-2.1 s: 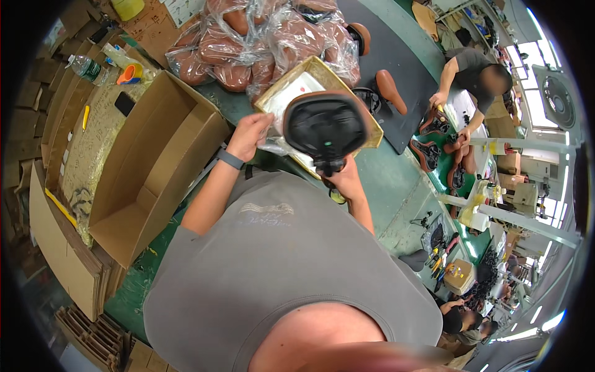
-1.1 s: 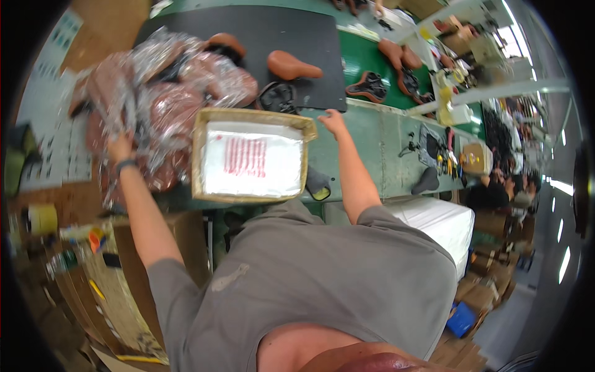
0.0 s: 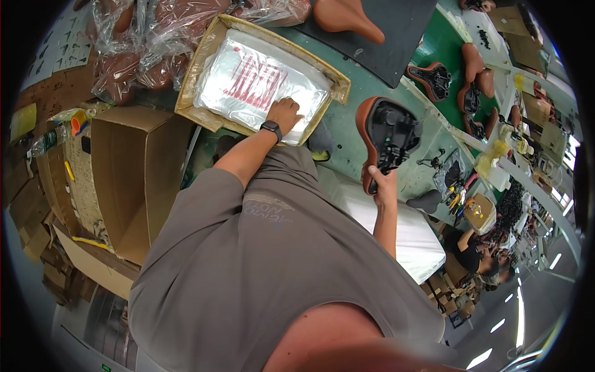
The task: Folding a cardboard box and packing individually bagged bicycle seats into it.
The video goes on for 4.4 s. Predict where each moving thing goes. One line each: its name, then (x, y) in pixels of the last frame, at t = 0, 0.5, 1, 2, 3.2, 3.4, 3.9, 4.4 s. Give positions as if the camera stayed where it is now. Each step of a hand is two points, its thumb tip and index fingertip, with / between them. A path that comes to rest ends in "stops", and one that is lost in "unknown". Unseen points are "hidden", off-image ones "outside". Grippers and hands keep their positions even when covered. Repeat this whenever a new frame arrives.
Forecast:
brown bicycle seat: (389, 138) (305, 118) (275, 90) (321, 36) stops
clear plastic bag: (260, 82) (241, 85) (220, 100) (320, 36) stops
brown bicycle seat: (346, 17) (346, 17) (346, 17) (345, 6) (379, 120) (377, 127) (377, 139) (379, 136)
brown bicycle seat: outside outside outside outside outside (364, 14) (358, 76) (358, 76)
left hand: (299, 113)/(294, 110) (264, 101)/(269, 105) (177, 123)/(187, 121) outside outside (361, 17)/(382, 16) (332, 109)/(330, 103) (300, 120)/(297, 116)
right hand: (368, 167)/(370, 160) (298, 150)/(300, 139) (261, 162)/(259, 126) (363, 41)/(368, 9) (374, 150)/(362, 141) (364, 142)/(357, 138) (360, 148)/(362, 152) (386, 174)/(357, 147)

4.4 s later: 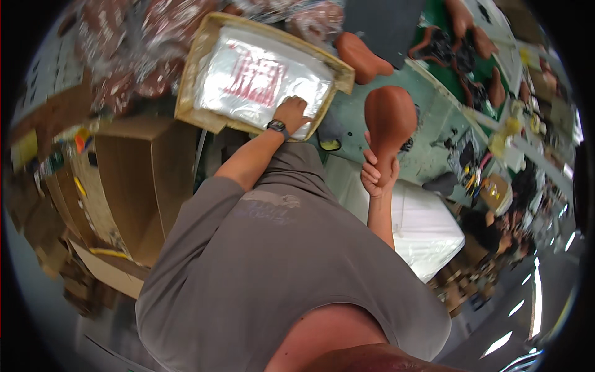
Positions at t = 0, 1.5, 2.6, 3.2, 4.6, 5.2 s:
brown bicycle seat: (389, 121) (203, 97) outside (148, 187) (166, 198) (166, 198)
clear plastic bag: (265, 79) (201, 94) outside (147, 186) (166, 198) (166, 198)
brown bicycle seat: (361, 58) (191, 135) (119, 174) (161, 204) (154, 212) (154, 212)
clear plastic bag: hidden (113, 214) (96, 202) (158, 210) stops
bagged brown bicycle seat: hidden hidden hidden hidden (87, 74) outside
left hand: (307, 111)/(303, 106) (124, 199)/(128, 194) (133, 221)/(134, 197) (173, 213)/(174, 210) (119, 146)/(125, 137) (112, 93)/(125, 80)
right hand: (399, 160)/(367, 134) (204, 186)/(181, 142) outside (127, 166)/(131, 164) (115, 91)/(104, 69) outside

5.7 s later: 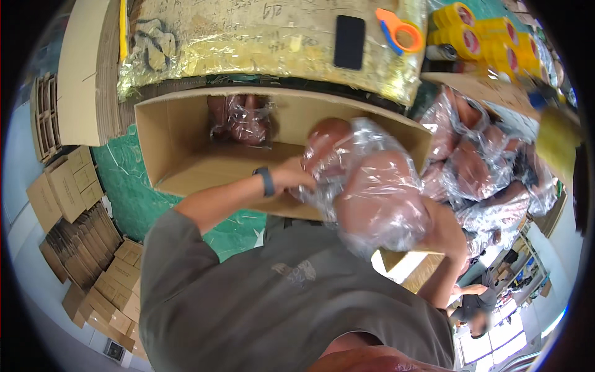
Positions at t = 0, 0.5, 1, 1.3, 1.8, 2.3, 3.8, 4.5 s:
bagged brown bicycle seat: (330, 153) (267, 131) (293, 118) (293, 118) (293, 118) hidden hidden hidden
bagged brown bicycle seat: (381, 198) (348, 157) (319, 125) (319, 125) (319, 125) hidden hidden hidden
bagged brown bicycle seat: (474, 169) (474, 169) (467, 134) (471, 175) (343, 108) (345, 100) hidden (415, 182)
white foam sheet: hidden hidden hidden hidden hidden hidden (391, 157) (364, 170)
left hand: (316, 184)/(319, 171) (277, 127)/(277, 115) (473, 159)/(451, 143) (446, 204)/(443, 179) (344, 138)/(338, 136) (332, 112)/(337, 107) (225, 91)/(228, 80) (407, 184)/(406, 168)
right hand: (420, 229)/(421, 210) (292, 126)/(286, 109) (494, 177)/(513, 208) (498, 188)/(510, 203) (423, 232)/(449, 234) (273, 325)/(273, 332) (351, 188)/(374, 166) (459, 218)/(463, 200)

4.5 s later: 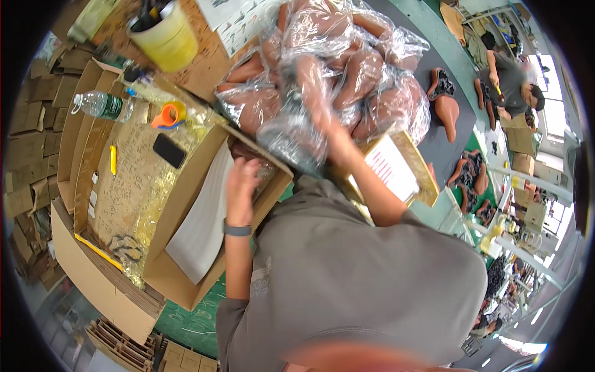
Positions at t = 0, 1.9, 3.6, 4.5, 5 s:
bagged brown bicycle seat: (299, 116) (199, 227) (198, 233) stops
bagged brown bicycle seat: (318, 28) (295, 26) (237, 186) (215, 207) (215, 207)
bagged brown bicycle seat: hidden hidden hidden (273, 124) (225, 191)
bagged brown bicycle seat: (402, 104) (402, 104) (402, 104) (402, 104) (406, 81)
left hand: (241, 172)/(241, 162) (199, 236)/(183, 235) (223, 204)/(217, 194) (301, 148)/(304, 131) (232, 212)/(220, 201)
right hand: (315, 124)/(316, 106) (248, 77)/(265, 73) (255, 184)/(253, 179) (381, 120)/(382, 101) (403, 106)/(417, 96)

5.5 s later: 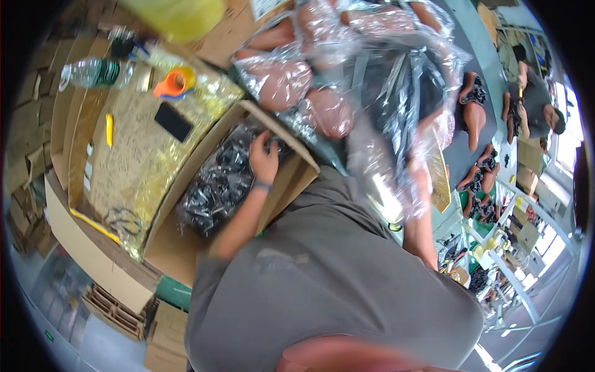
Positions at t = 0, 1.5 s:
bagged brown bicycle seat: (244, 151) (202, 175)
bagged brown bicycle seat: (395, 107) (190, 216)
left hand: (272, 145)/(267, 132) (207, 221)/(195, 226)
right hand: (407, 163)/(400, 140) (211, 198)/(205, 198)

